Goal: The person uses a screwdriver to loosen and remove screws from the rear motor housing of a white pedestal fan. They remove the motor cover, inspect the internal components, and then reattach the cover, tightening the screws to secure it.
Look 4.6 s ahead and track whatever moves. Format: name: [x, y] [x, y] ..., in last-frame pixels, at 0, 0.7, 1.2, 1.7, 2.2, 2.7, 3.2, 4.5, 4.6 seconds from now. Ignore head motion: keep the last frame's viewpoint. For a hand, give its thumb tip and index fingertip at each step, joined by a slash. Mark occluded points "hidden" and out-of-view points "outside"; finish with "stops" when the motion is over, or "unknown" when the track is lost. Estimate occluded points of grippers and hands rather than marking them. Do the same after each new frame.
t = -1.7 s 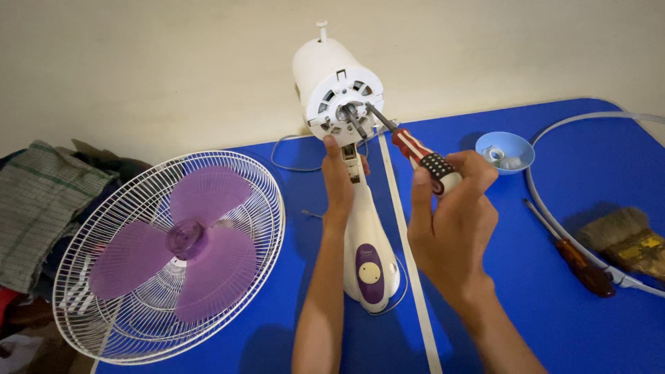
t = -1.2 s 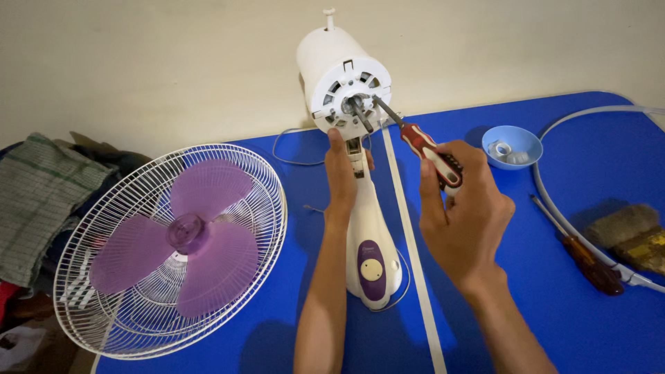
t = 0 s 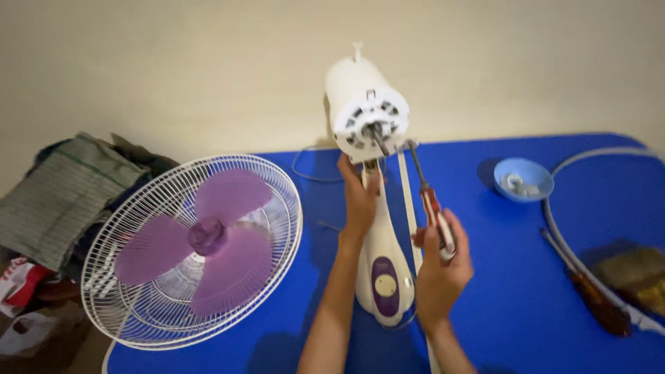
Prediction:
flag-patterned screwdriver: [430, 203] [417, 203] [425, 194] [414, 190] [411, 193] [416, 196] [415, 194] [407, 190] [407, 191]
left hand: [378, 169]/[354, 148] [393, 198]/[365, 163] [391, 180]/[364, 142] [388, 179]/[367, 143] [390, 180]/[369, 144] [388, 183]/[373, 147] [389, 183]/[371, 147] stops
right hand: [432, 229]/[445, 213] [423, 231]/[433, 214] [440, 218]/[447, 199] [422, 216]/[437, 199] [421, 220]/[434, 205] [436, 221]/[464, 206] [440, 226]/[468, 210] [416, 222]/[452, 203] [416, 229]/[452, 207]

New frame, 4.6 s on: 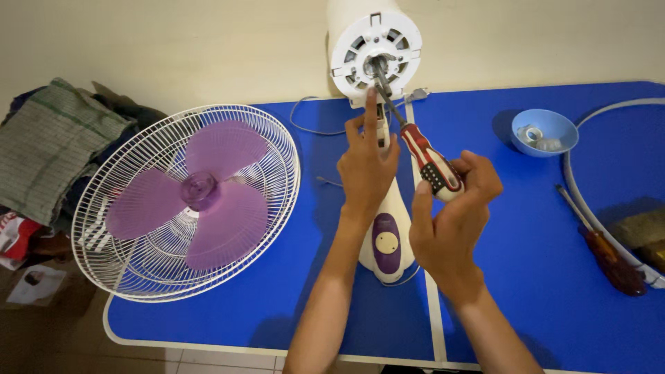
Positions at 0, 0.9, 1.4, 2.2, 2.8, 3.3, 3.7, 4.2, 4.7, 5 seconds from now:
flag-patterned screwdriver: [415, 138] [426, 141] [418, 141] [425, 139] [433, 137] [431, 137] [430, 135] [435, 133] stops
left hand: [396, 137]/[368, 90] [391, 156]/[368, 110] [398, 161]/[368, 113] [402, 163]/[351, 105] stops
right hand: [425, 183]/[467, 155] [446, 185]/[470, 161] [430, 180]/[455, 156] [437, 180]/[468, 159] [457, 171]/[484, 148] [457, 170]/[486, 145] [454, 171]/[490, 148] [461, 170]/[491, 145] [466, 163]/[493, 140] [459, 167]/[476, 145]

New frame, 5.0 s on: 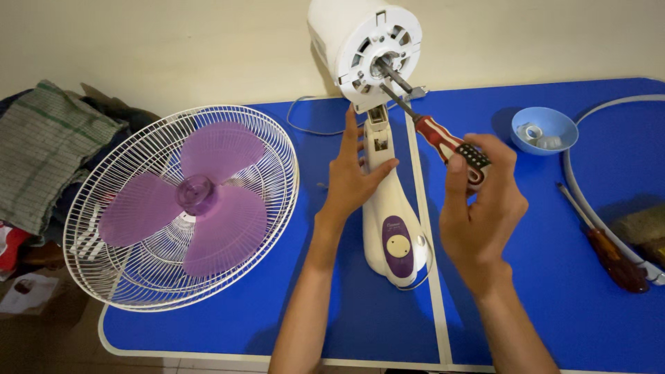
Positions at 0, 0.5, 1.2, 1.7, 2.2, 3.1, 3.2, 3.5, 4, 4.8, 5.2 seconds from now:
right hand: [458, 165]/[473, 142] [455, 154]/[485, 131] [455, 151]/[482, 128] [466, 137]/[473, 129] [476, 129]/[468, 128] [489, 167]/[478, 156] [475, 162]/[469, 151] [465, 161]/[462, 150] [465, 161]/[461, 149] [480, 144]/[465, 142] [493, 138]/[469, 140]

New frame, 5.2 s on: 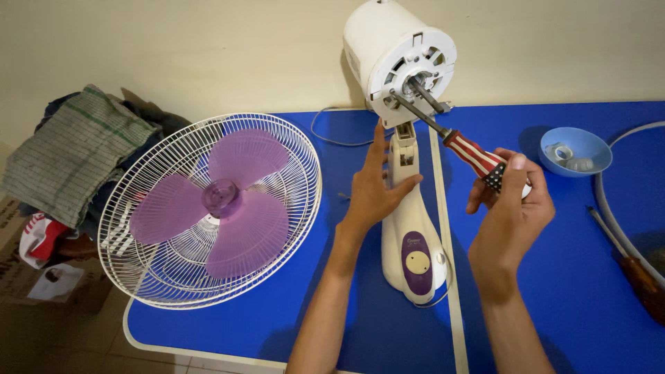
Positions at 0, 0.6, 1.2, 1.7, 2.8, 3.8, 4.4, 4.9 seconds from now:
flag-patterned screwdriver: [460, 144] [460, 142] [446, 150] [456, 142] [454, 146] [458, 144] [458, 138] [458, 136]
right hand: [522, 157]/[496, 157] [524, 153]/[495, 156] [477, 185]/[506, 169] [496, 177]/[533, 153] [494, 177]/[528, 155] [510, 169]/[531, 148] [514, 160]/[535, 136] [503, 160]/[541, 130]

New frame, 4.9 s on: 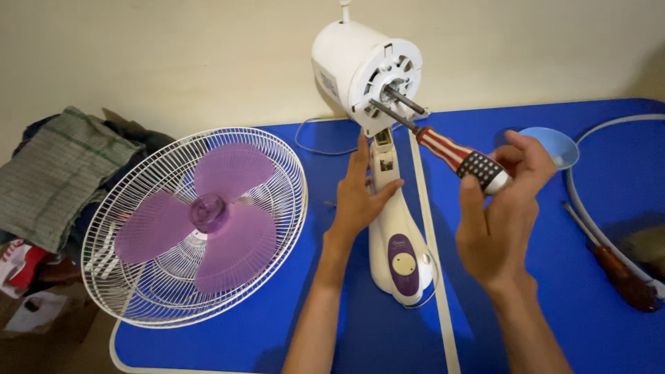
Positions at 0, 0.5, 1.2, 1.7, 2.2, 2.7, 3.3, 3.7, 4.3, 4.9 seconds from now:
flag-patterned screwdriver: [437, 143] [435, 142] [427, 146] [432, 138] [424, 141] [422, 139] [459, 159] [501, 191] [483, 175] [477, 180]
left hand: [401, 182]/[359, 130] [404, 184]/[361, 131] [405, 184]/[361, 131] [404, 184]/[361, 131] [405, 184]/[360, 130] [406, 183]/[358, 129] [402, 182]/[356, 128] [400, 180]/[352, 128] [401, 182]/[352, 140] [389, 178]/[365, 143]
right hand: [480, 165]/[513, 136] [473, 172]/[511, 140] [455, 169]/[485, 145] [466, 156]/[488, 135] [451, 160]/[464, 141] [438, 162]/[454, 141] [508, 187]/[512, 165] [515, 212]/[520, 197] [489, 197]/[494, 176] [426, 153]/[419, 137]

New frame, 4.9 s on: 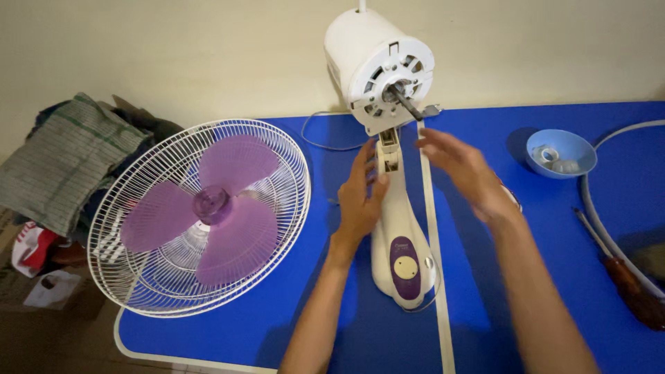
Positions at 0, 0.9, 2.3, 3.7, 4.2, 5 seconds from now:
left hand: [390, 176]/[366, 140] [385, 177]/[380, 153] [408, 135]/[337, 68] [387, 143]/[351, 66] [383, 145]/[353, 73] [382, 151]/[355, 76]
right hand: [428, 151]/[422, 134] [388, 169]/[378, 155] [387, 187]/[386, 164] [461, 102]/[467, 62] [450, 117]/[466, 73] [454, 111]/[469, 72]

